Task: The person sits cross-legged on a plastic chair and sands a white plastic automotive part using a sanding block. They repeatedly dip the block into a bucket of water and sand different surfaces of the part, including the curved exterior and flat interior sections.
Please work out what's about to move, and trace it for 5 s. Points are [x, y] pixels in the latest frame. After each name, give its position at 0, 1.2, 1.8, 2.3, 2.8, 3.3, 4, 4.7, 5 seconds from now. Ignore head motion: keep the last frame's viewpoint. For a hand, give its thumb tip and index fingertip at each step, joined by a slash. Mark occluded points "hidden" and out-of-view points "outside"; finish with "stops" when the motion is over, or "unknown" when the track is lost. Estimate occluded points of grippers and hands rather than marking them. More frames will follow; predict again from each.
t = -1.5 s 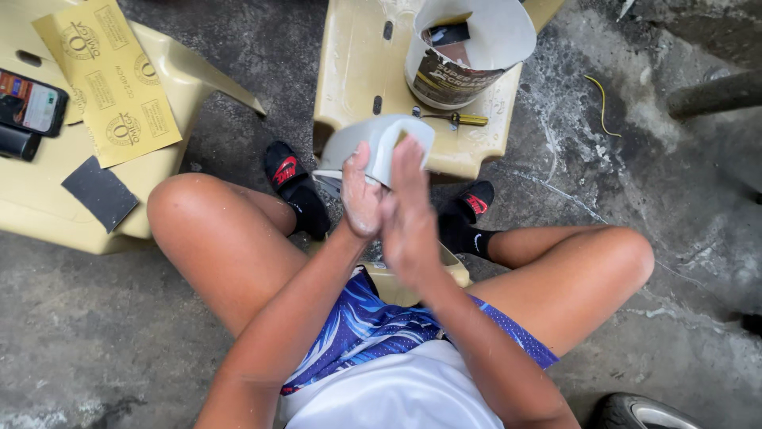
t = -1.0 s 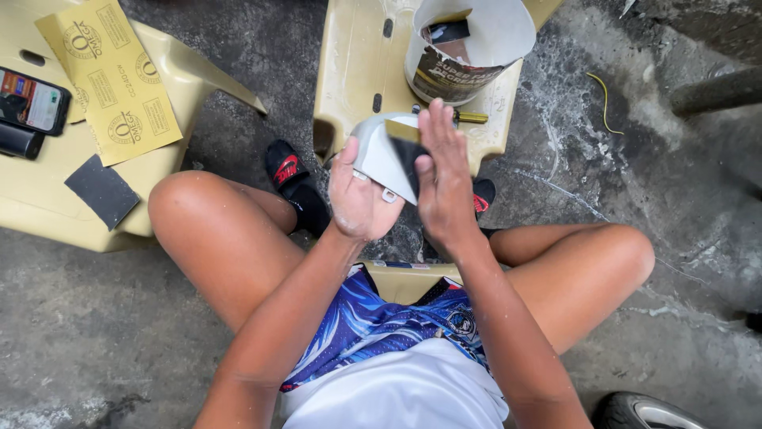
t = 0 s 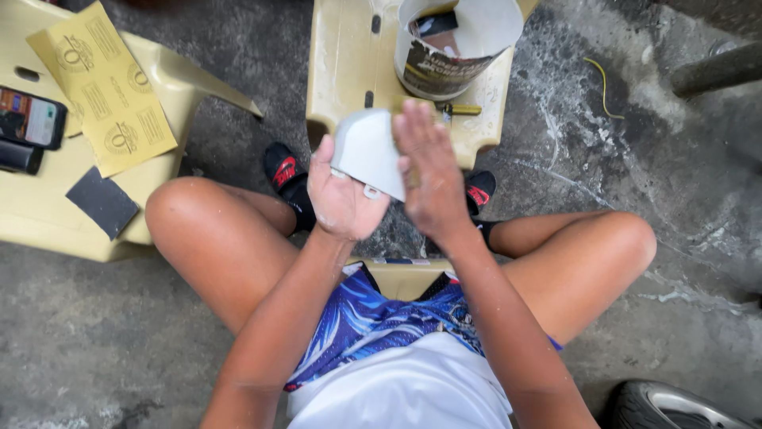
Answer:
white plastic automotive cover: [371, 151] [388, 153] [391, 158] [394, 159] [386, 161] [400, 159] [395, 158] [395, 161] [392, 155]
small yellow-backed sandpaper piece: [408, 161] [427, 143] [429, 141] [430, 140] [426, 143] [430, 156] [435, 174] [419, 174] [413, 174]
left hand: [327, 140]/[373, 120] [336, 138]/[389, 131] [348, 144]/[398, 131] [371, 155]/[412, 142] [349, 153]/[400, 141] [353, 154]/[399, 139] [345, 150]/[395, 133] [349, 152]/[401, 135] [346, 146]/[400, 128]
right hand: [395, 162]/[393, 116] [402, 195]/[404, 150] [416, 184]/[415, 143] [410, 184]/[415, 139] [406, 185]/[405, 141] [414, 179]/[423, 135] [405, 182]/[407, 139] [404, 189]/[407, 142] [401, 197]/[403, 150]

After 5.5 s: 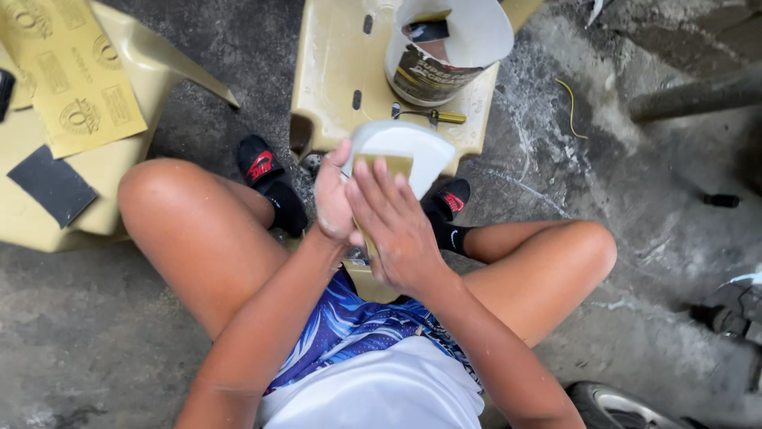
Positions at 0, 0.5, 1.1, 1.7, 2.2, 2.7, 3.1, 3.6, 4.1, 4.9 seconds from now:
white plastic automotive cover: [402, 149] [404, 154] [421, 140] [410, 147] [419, 141] [422, 155] [413, 147] [407, 124] [405, 132] [420, 153]
small yellow-backed sandpaper piece: [386, 176] [437, 137] [433, 166] [446, 119] [441, 155] [429, 156] [420, 157] [410, 158] [438, 144] hidden
left hand: [343, 143]/[400, 133] [367, 134]/[422, 123] [378, 123]/[433, 115] [377, 128]/[431, 118] [380, 129]/[435, 125] [389, 131]/[439, 118] [376, 129]/[427, 115] [350, 115]/[406, 100] [353, 118]/[403, 100] [391, 135]/[443, 122]
right hand: [378, 209]/[377, 162] [416, 193]/[418, 148] [418, 198]/[420, 148] [422, 180]/[428, 131] [422, 184]/[426, 134] [429, 162]/[434, 115] [421, 171]/[424, 128] [410, 195]/[411, 149] [421, 192]/[423, 144] [434, 173]/[441, 128]

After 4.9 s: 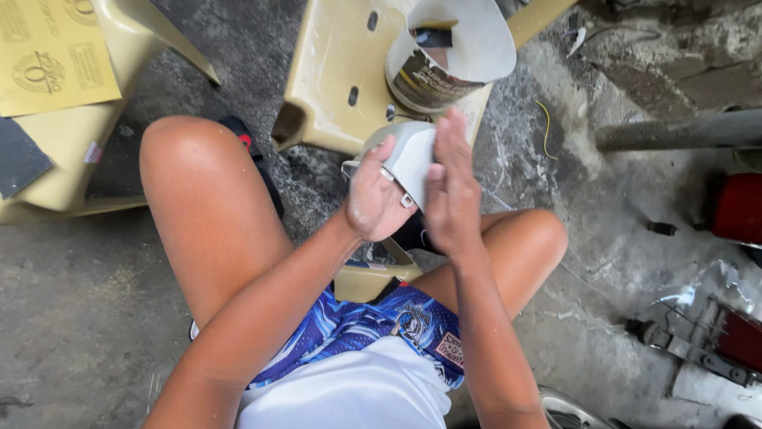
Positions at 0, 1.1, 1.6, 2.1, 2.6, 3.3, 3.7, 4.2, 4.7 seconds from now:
white plastic automotive cover: [410, 157] [415, 162] [399, 175] [398, 174] [387, 175] [364, 157] [377, 160] [342, 146] [369, 161]
small yellow-backed sandpaper piece: hidden [515, 183] [447, 211] [441, 185] [428, 141] [392, 186] [462, 149] [427, 138] [393, 127]
left hand: [383, 137]/[435, 130] [393, 146]/[436, 147] [387, 150]/[423, 160] [394, 158]/[402, 181] [380, 155]/[379, 185] [384, 154]/[417, 164] [369, 148]/[364, 180] [300, 134]/[331, 154] [356, 155]/[384, 175]
right hand: [423, 180]/[433, 135] [523, 208]/[519, 168] [446, 212]/[455, 180] [440, 200]/[446, 164] [418, 190]/[412, 157] [391, 218]/[374, 197] [473, 159]/[467, 133] [374, 154]/[380, 126] [431, 133]/[432, 114]

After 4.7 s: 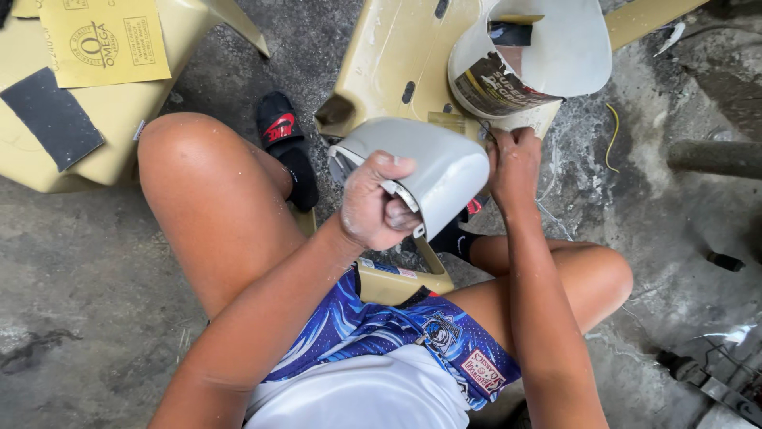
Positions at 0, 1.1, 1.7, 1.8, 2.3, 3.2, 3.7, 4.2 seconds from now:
white plastic automotive cover: [417, 167] [423, 193] [424, 199] stops
small yellow-handled screwdriver: [489, 131] [480, 258] [468, 259] [468, 258] [465, 259] [464, 257] [466, 256] [461, 262]
left hand: [403, 159]/[431, 183] [424, 226]/[445, 245] [425, 232]/[451, 241] [424, 232]/[451, 240] [425, 233]/[454, 241] [424, 234]/[458, 248] [420, 232]/[456, 247] [419, 234]/[449, 245]
right hand: [485, 135]/[490, 114] [485, 259]/[486, 256] [468, 260]/[475, 265] [469, 260]/[475, 264] [467, 261]/[473, 268] [468, 260]/[471, 268] [469, 260]/[470, 267] [461, 262]/[466, 269]

